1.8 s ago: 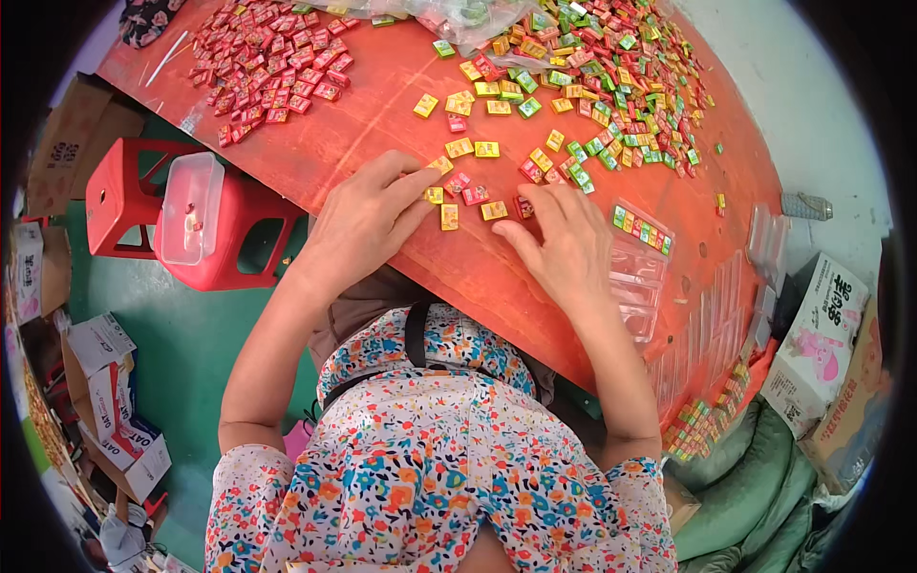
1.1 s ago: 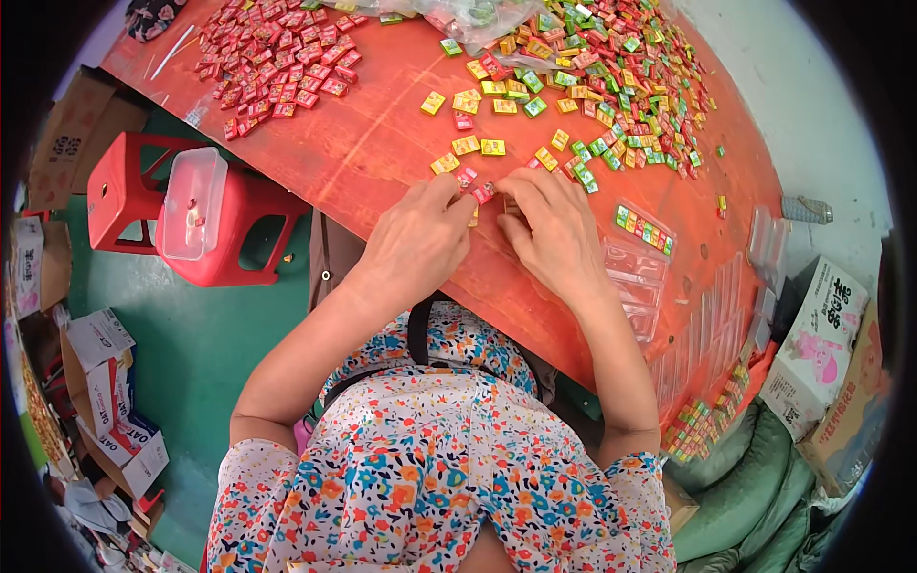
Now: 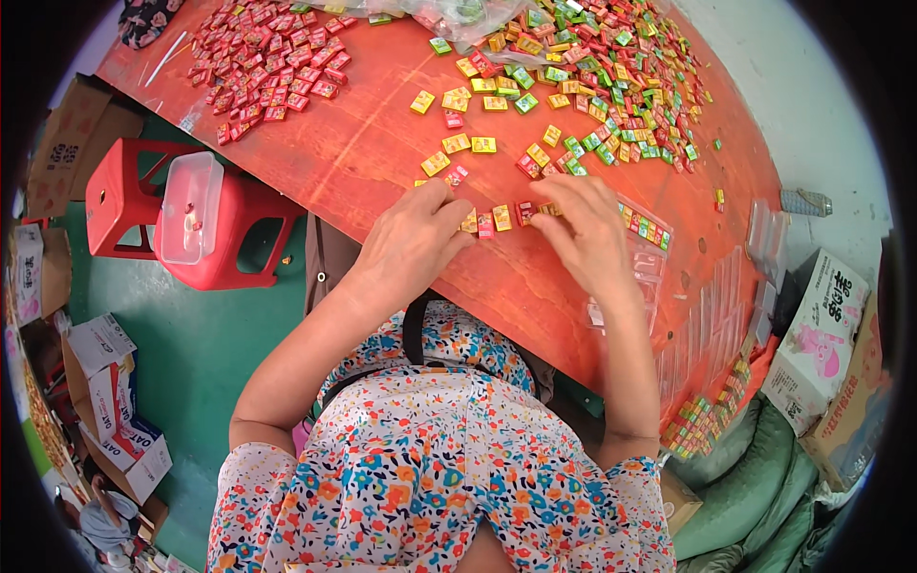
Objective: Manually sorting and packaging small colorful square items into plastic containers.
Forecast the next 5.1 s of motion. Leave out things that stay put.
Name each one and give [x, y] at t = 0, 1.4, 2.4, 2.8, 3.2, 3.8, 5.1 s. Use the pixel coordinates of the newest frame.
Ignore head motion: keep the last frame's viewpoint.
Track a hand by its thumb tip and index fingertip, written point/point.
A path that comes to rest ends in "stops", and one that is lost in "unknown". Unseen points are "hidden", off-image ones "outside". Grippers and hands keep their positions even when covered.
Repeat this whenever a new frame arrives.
yellow candy: [436, 163] [436, 163] [436, 163] [436, 163] [452, 221] stops
yellow candy: hidden [437, 214] hidden hidden [467, 219] stops
yellow candy: [468, 221] [501, 221] stops
red candy: [529, 166] [529, 166] [535, 182] [546, 223] [547, 221] hidden [546, 220]
left hand: [462, 238]/[463, 208] [432, 223]/[432, 202] [484, 251]/[490, 207] [484, 244]/[487, 205] [456, 240]/[453, 196] [446, 233]/[441, 194] [447, 247]/[442, 202]
right hand: [533, 219]/[534, 189] [539, 232]/[538, 195] [545, 188]/[528, 164] [545, 236]/[540, 199] [551, 236]/[547, 200] [572, 192]/[562, 166] [568, 234]/[571, 209]

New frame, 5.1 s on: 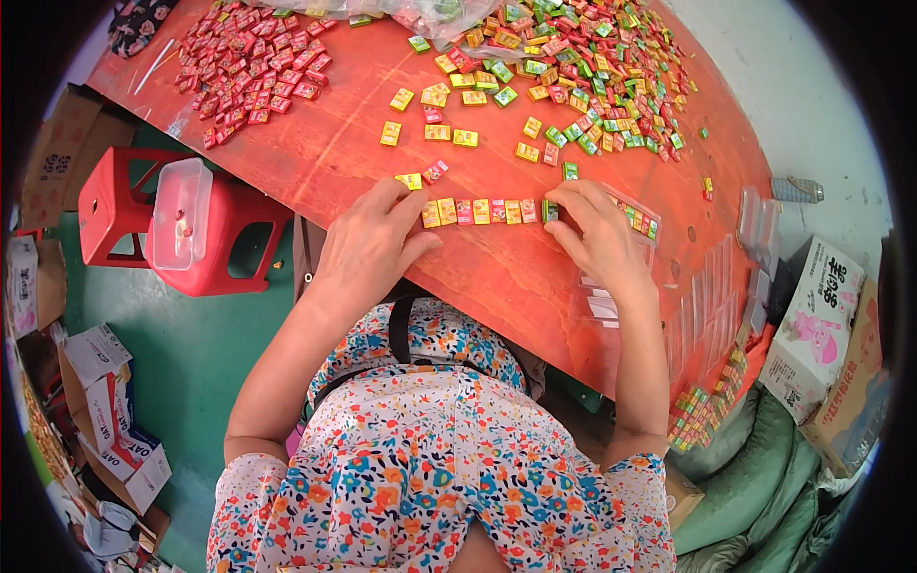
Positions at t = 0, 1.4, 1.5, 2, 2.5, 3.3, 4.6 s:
red candy: [464, 212] [466, 213] [470, 212] [616, 248] [613, 245] hidden hidden
yellow candy: [481, 212] [475, 212] [478, 212] [617, 249] [611, 245] hidden hidden
red candy: [497, 211] [497, 211] [501, 212] [633, 252] [630, 250] hidden hidden
yellow candy: [513, 212] [503, 213] [505, 214] [633, 255] [626, 248] hidden hidden
green candy: [550, 211] hidden hidden hidden hidden [656, 248] [470, 190]
left hand: [429, 241]/[422, 197] [454, 229]/[454, 194] [455, 229]/[455, 197] [592, 254]/[597, 233] [575, 267]/[596, 233] [594, 312]/[624, 242] [423, 191]/[417, 163]
right hand: [552, 224]/[554, 198] [511, 230]/[511, 195] [511, 230]/[511, 199] [629, 266]/[634, 243] [627, 262]/[631, 238] [650, 255]/[656, 240] [472, 166]/[466, 144]

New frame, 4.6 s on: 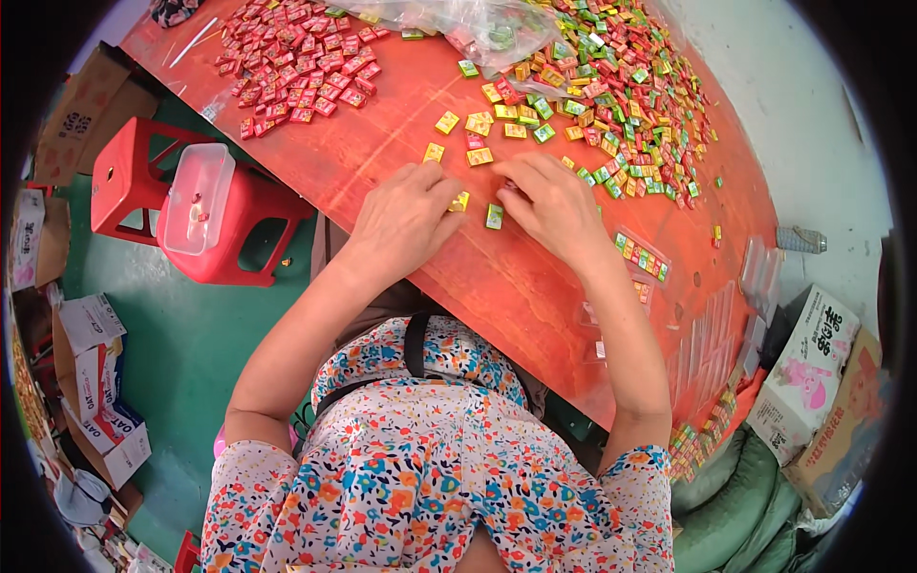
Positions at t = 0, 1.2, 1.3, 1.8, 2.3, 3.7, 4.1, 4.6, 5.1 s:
green candy: [494, 216] [494, 216] [494, 216] [494, 216] [494, 216] [494, 216] [499, 218] [505, 220] [605, 293]
yellow candy: [458, 202] [489, 221] [489, 221] [489, 221] [489, 221] [489, 221] [490, 221] [491, 221] [595, 293]
red candy: [519, 209] [519, 209] [519, 209] [519, 209] [519, 209] [519, 209] [522, 218] [526, 227] [593, 278]
yellow candy: hidden [536, 234] [536, 234] [536, 234] [536, 234] [536, 234] [535, 235] [535, 235] [594, 280]
yellow candy: hidden hidden hidden [475, 217] [475, 217] [475, 217] [475, 218] [476, 218] [588, 292]
yellow candy: hidden [557, 189] [557, 189] [451, 186] [448, 213] [458, 213] [458, 216] [459, 219] [527, 268]
red candy: hidden [579, 197] [578, 192] [572, 219] [558, 226] [553, 224] [437, 212] hidden hidden
left hand: [455, 214]/[453, 186] [492, 205]/[483, 182] [543, 196]/[540, 175] [453, 194]/[444, 178] [448, 229]/[435, 202] [459, 214]/[461, 171] [395, 195]/[400, 170] [460, 238]/[470, 197] [577, 303]/[573, 284]
right hand: [504, 195]/[501, 174] [573, 215]/[573, 191] [582, 202]/[586, 184] [572, 228]/[574, 205] [555, 239]/[559, 216] [534, 239]/[554, 215] [427, 235]/[437, 195] [510, 246]/[517, 202] [611, 306]/[616, 281]

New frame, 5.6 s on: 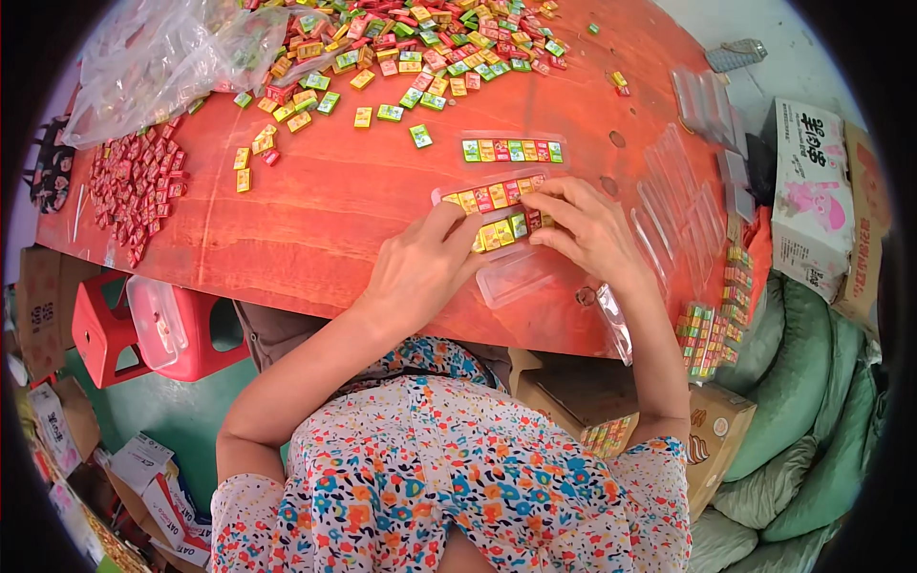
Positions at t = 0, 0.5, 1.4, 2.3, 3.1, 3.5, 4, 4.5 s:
left hand: [480, 263]/[477, 222] [484, 319]/[472, 221] [465, 259]/[473, 230] [465, 279]/[484, 250] [464, 268]/[492, 244] [472, 249]/[501, 211] [475, 276]/[496, 229] [474, 300]/[479, 237]
right hand: [534, 236]/[527, 202] [515, 279]/[512, 210] [512, 280]/[512, 209] [501, 249]/[496, 219] [517, 248]/[504, 229] [521, 234]/[519, 210] [510, 219]/[509, 208] [495, 226]/[502, 219]

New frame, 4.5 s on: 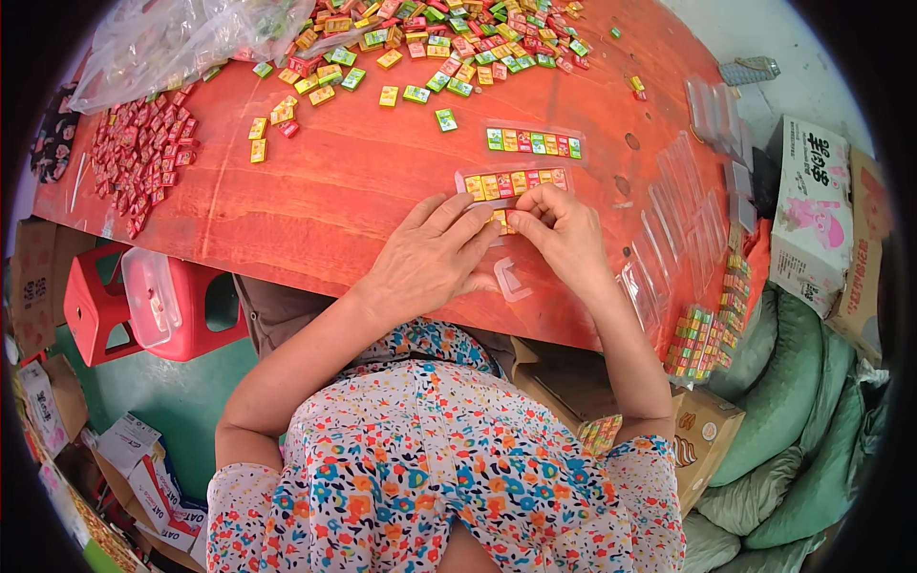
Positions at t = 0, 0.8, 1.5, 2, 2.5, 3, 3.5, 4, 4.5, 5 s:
yellow candy: hidden hidden [372, 168] [365, 210] [365, 210] [370, 210] stops
red candy: hidden hidden [381, 171] [369, 199] [388, 195] [345, 217] stops
yellow candy: hidden hidden hidden [306, 215] [334, 221] [315, 228] [332, 224] stops
green candy: hidden hidden hidden [372, 141] [372, 141] [372, 141] [372, 141] [375, 142] [385, 172] [396, 204]
left hand: [487, 289]/[497, 226] [484, 281]/[495, 221] [375, 211]/[315, 133] [303, 223]/[300, 186] [343, 239]/[334, 212] [331, 242]/[311, 218] [351, 231]/[331, 204] [346, 160]/[347, 137] [330, 243]/[323, 214] [309, 201]/[305, 176]
right hand: [512, 217]/[519, 211] [531, 214]/[528, 203] [353, 147]/[321, 119] [396, 206]/[374, 181] [397, 212]/[393, 182] [357, 229]/[351, 195] [380, 202]/[378, 166] [391, 146]/[384, 125] [387, 136]/[384, 120] [392, 174]/[399, 155]

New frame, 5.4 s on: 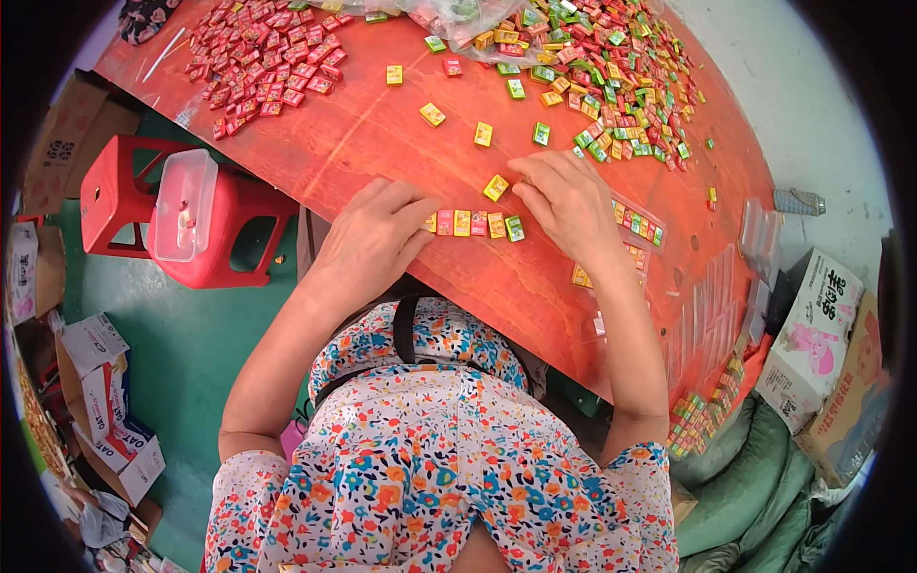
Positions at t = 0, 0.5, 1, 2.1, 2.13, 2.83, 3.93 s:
yellow candy: [497, 225] [497, 225] [496, 225] [618, 315] [618, 316] hidden hidden
red candy: [480, 223] [480, 223] [481, 223] [612, 320] [612, 321] hidden hidden
yellow candy: [463, 223] [463, 223] [464, 223] [601, 323] [600, 324] [601, 326] [601, 310]
red candy: [446, 222] [446, 222] [449, 222] hidden hidden [595, 329] [595, 309]
green candy: [514, 228] [514, 228] [511, 228] [626, 312] [626, 313] hidden hidden
yellow candy: [496, 188] [519, 181] [532, 232] [654, 320] [654, 321] hidden hidden
left hand: [423, 232]/[431, 204] [434, 243]/[439, 203] [443, 246]/[446, 200] [575, 346]/[588, 323] [574, 345]/[589, 323] [564, 345]/[580, 331] [570, 328]/[581, 318]
right hand: [517, 186]/[514, 166] [520, 195]/[517, 171] [511, 244]/[511, 203] [625, 326]/[632, 298] [626, 324]/[634, 297] [587, 357]/[607, 310] [583, 341]/[610, 296]

